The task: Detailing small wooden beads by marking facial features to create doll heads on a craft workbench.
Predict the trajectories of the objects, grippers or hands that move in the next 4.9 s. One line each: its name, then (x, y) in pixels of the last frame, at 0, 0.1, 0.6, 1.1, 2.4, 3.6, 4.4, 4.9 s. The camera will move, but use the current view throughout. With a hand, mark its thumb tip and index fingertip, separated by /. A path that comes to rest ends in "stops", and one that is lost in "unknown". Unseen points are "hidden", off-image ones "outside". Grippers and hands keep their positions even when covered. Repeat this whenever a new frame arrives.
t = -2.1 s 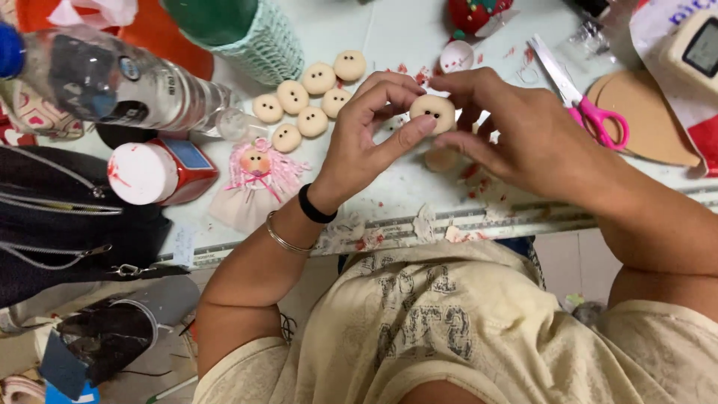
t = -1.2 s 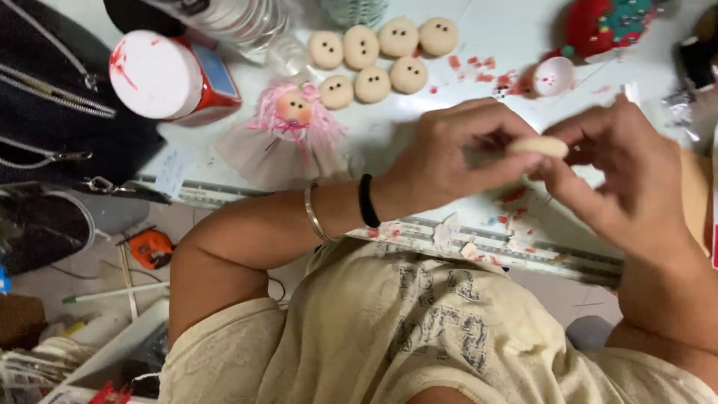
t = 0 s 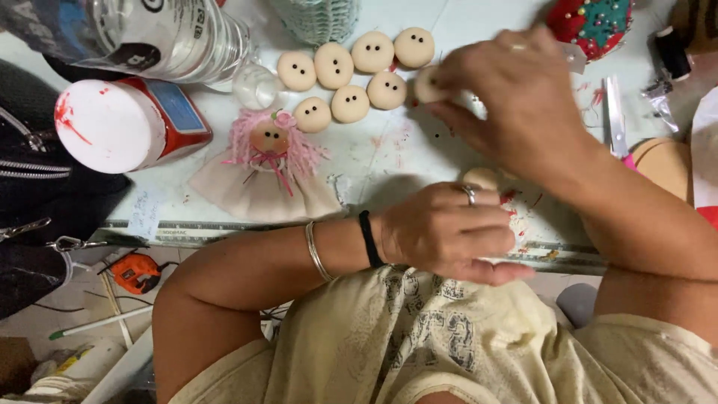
sewing needle with dark thread: hidden hidden hidden (542, 135) (543, 177) (547, 165) (550, 178) (530, 174)
left hand: (532, 274)/(490, 247) (536, 254)/(496, 235) (499, 167)/(518, 159) (523, 152)/(520, 138) (534, 180)/(539, 175) (536, 185)/(532, 182) (540, 180)/(542, 175) (533, 167)/(542, 163)
right hand: (425, 94)/(438, 79) (407, 103)/(433, 75) (582, 82)/(611, 76) outside (558, 171)/(563, 179) (542, 179)/(545, 168) (555, 166)/(560, 184) (531, 175)/(532, 194)

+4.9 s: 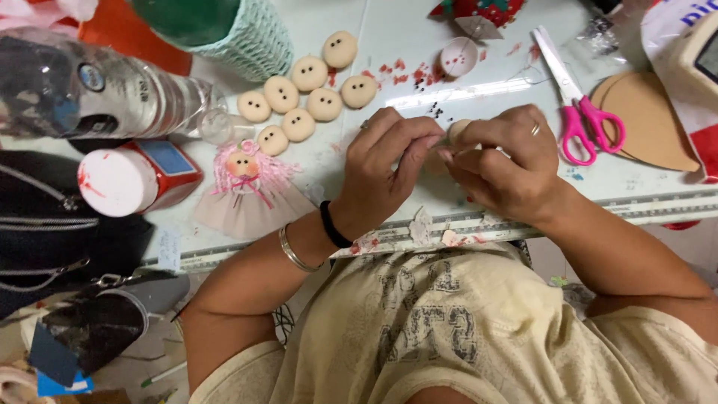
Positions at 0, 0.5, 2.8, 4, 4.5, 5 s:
round beige doll head blank: (440, 162) (440, 162) (440, 162) (426, 138) (426, 109) (419, 105)
sewing needle with dark thread: (442, 141) (441, 141) (444, 243) hidden hidden hidden
left hand: (430, 134)/(441, 129) (415, 119)/(428, 119) (472, 292)/(477, 285) (440, 148)/(438, 128) (425, 118)/(434, 88) (421, 117)/(411, 84)
right hand: (451, 143)/(458, 159) (460, 164)/(468, 180) outside/(684, 61) (547, 8)/outside unknown

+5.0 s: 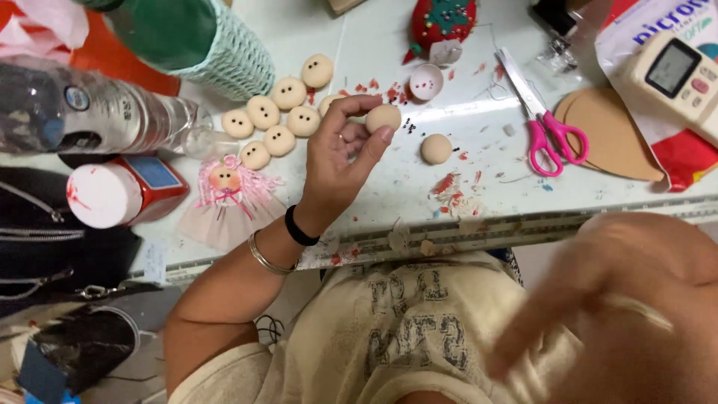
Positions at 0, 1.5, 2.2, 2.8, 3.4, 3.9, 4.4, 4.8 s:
round beige doll head blank: (384, 119) (360, 111) (351, 113) (341, 102) (356, 108) (346, 101) (343, 103) (347, 107)
sewing needle with dark thread: hidden hidden (359, 119) hidden hidden (397, 116) (374, 111) (375, 110)
left hand: (384, 130)/(376, 100) (371, 131)/(361, 101) (367, 133)/(354, 99) (347, 119)/(342, 90) (355, 118)/(353, 95) (349, 117)/(344, 86) (353, 122)/(345, 89) (355, 124)/(348, 91)
right hand: (602, 304)/(563, 304) outside (367, 125)/(371, 120) (392, 101)/(355, 79) outside (407, 115)/(407, 118) (398, 126)/(401, 115) (394, 116)/(402, 111)

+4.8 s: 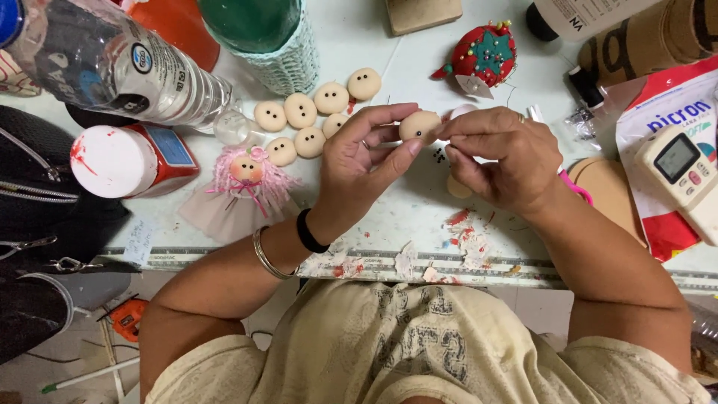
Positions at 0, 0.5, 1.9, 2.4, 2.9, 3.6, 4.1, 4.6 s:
left hand: (417, 145)/(414, 112) (417, 145)/(411, 110) (423, 155)/(416, 123) (419, 149)/(407, 121) (419, 154)/(417, 124) (416, 145)/(413, 115) (405, 136)/(407, 113) (409, 140)/(409, 116)
right hand: (457, 147)/(464, 142) (436, 136)/(444, 123) (442, 139)/(434, 143) (454, 159)/(454, 166) (441, 148)/(438, 141) (430, 137)/(437, 125) (458, 145)/(456, 141) (451, 147)/(456, 143)

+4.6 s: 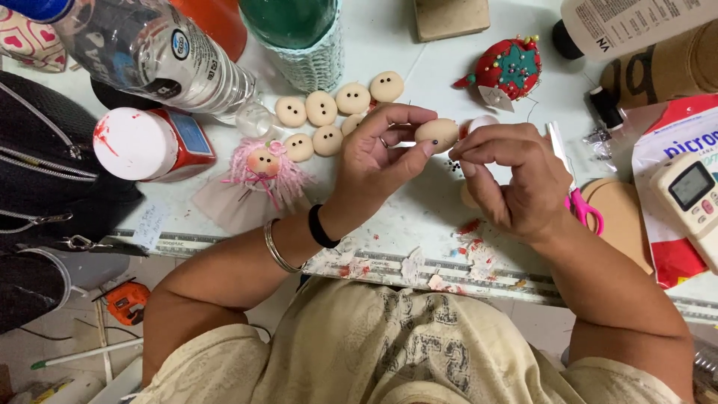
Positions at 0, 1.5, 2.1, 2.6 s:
left hand: (429, 147)/(430, 124) (425, 138)/(431, 114) (425, 135)/(434, 106) (436, 156)/(440, 116)
right hand: (470, 157)/(475, 154) outside/(702, 264) (513, 190)/(526, 144) (452, 146)/(451, 135)

